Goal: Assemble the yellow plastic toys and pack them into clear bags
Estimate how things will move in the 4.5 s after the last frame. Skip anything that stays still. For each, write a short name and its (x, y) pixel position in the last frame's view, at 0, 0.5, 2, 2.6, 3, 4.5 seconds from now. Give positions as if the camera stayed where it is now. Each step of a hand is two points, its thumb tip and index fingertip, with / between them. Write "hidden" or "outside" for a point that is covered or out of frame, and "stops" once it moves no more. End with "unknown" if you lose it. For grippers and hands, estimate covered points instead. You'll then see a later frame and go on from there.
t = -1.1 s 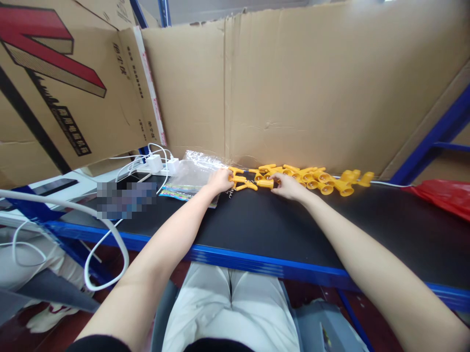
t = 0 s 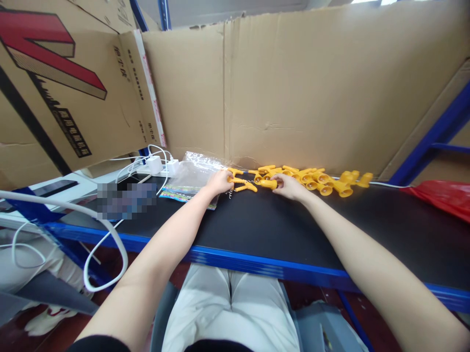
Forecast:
right hand: (275, 191)/(271, 182) (264, 187)/(260, 183) (266, 183)/(266, 187) (266, 187)/(264, 180) (265, 181)/(266, 187) (265, 173)/(266, 188)

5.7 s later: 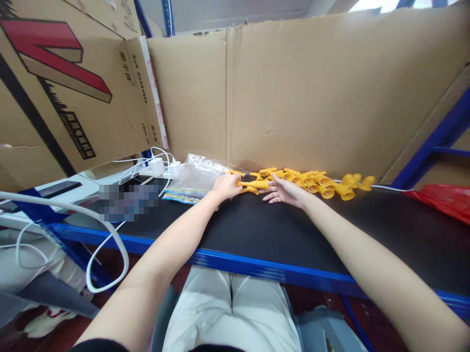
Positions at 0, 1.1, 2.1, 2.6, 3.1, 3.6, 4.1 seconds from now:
yellow T-handle corkscrew: (243, 184) (319, 168) (315, 177) hidden hidden hidden hidden
yellow bell-shaped plastic sleeve: (261, 185) (309, 163) (305, 173) (305, 173) (305, 173) (305, 173) hidden
yellow T-handle corkscrew: (250, 190) (250, 190) (248, 189) (248, 174) (231, 165) (231, 164) (236, 169)
left hand: (240, 187)/(240, 182) (241, 183)/(242, 163) (241, 194)/(249, 190) (242, 183)/(247, 169) (233, 171)/(238, 164) (233, 167)/(234, 164) (242, 167)/(241, 168)
right hand: (271, 175)/(264, 186) (320, 176)/(318, 165) (314, 181)/(312, 171) (312, 183)/(310, 172) (312, 183)/(311, 173) (318, 178)/(313, 171) (359, 167)/(355, 159)

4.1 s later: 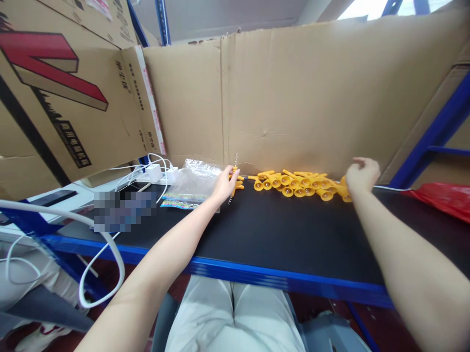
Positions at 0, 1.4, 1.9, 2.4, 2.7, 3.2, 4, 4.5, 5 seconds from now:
yellow T-handle corkscrew: (234, 173) (234, 178) (234, 177) (231, 178) (236, 178) (240, 183) (238, 187) stops
yellow bell-shaped plastic sleeve: hidden (362, 182) (362, 182) (378, 185) (341, 160) (269, 199) (268, 191) (266, 190) (262, 190)
left hand: (239, 171)/(239, 172) (236, 180)/(235, 184) (233, 181)/(233, 183) (229, 183)/(228, 174) (236, 182)/(234, 175) (238, 187)/(238, 181) (238, 190)/(237, 185) stops

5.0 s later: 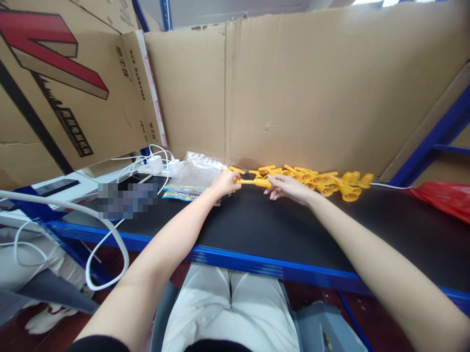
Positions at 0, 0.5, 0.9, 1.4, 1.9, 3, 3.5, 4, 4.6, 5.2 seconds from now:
yellow T-handle corkscrew: (242, 182) (242, 183) (242, 181) (243, 182) (240, 180) (242, 181) (247, 168) (298, 172) (298, 172) hidden
yellow bell-shaped plastic sleeve: (264, 183) (262, 184) (262, 181) (262, 183) (258, 180) (259, 182) (266, 170) (289, 166) stops
left hand: (240, 185)/(240, 180) (240, 187)/(241, 182) (239, 187)/(240, 181) (240, 186)/(242, 181) (238, 184)/(238, 179) (245, 188)/(239, 181) (244, 181)/(242, 163) (230, 189)/(240, 186) (234, 189)/(241, 183) (243, 191)/(243, 182)
right hand: (267, 180)/(267, 183) (268, 185)/(270, 186) (266, 187)/(265, 179) (267, 176)/(267, 192) (267, 186)/(264, 171) (265, 186)/(262, 177) (274, 176)/(276, 166) (302, 176)/(297, 169) (300, 182)/(299, 163) (355, 163)/(355, 156)

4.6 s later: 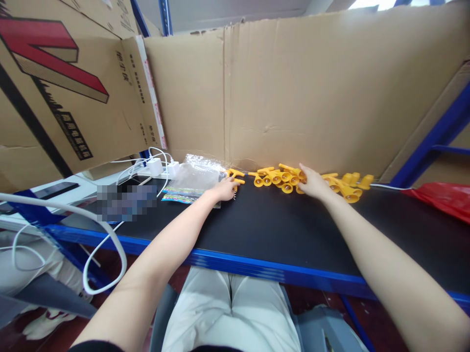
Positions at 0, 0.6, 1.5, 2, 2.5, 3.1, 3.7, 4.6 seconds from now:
yellow bell-shaped plastic sleeve: hidden hidden (351, 177) (323, 160) (275, 196) (274, 189) (274, 192) (269, 187)
left hand: (234, 191)/(241, 185) (242, 193)/(243, 184) (243, 193)/(246, 184) (242, 193)/(245, 184) (241, 192)/(244, 185) stops
right hand: (300, 183)/(299, 164) (355, 164)/(354, 157) (342, 168)/(349, 174) (321, 156)/(328, 145) (274, 205)/(280, 202) (273, 197)/(275, 191) (280, 199)/(278, 192) (273, 195)/(274, 188)

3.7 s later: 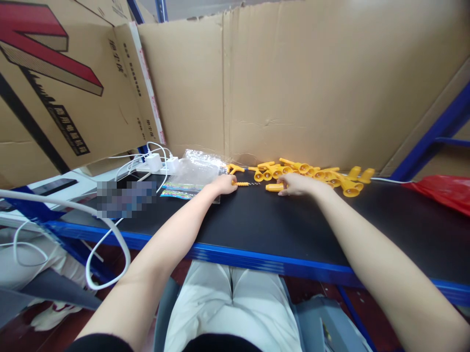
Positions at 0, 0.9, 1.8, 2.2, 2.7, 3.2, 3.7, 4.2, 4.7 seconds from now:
yellow bell-shaped plastic sleeve: (275, 187) (269, 182) (261, 180) stops
right hand: (280, 193)/(279, 187) (274, 189)/(274, 182) (263, 181)/(261, 178) (264, 183)/(263, 176) (266, 177)/(265, 187) (266, 181)/(267, 183) (264, 182)/(267, 182) (264, 173)/(268, 186) (263, 181)/(264, 182)

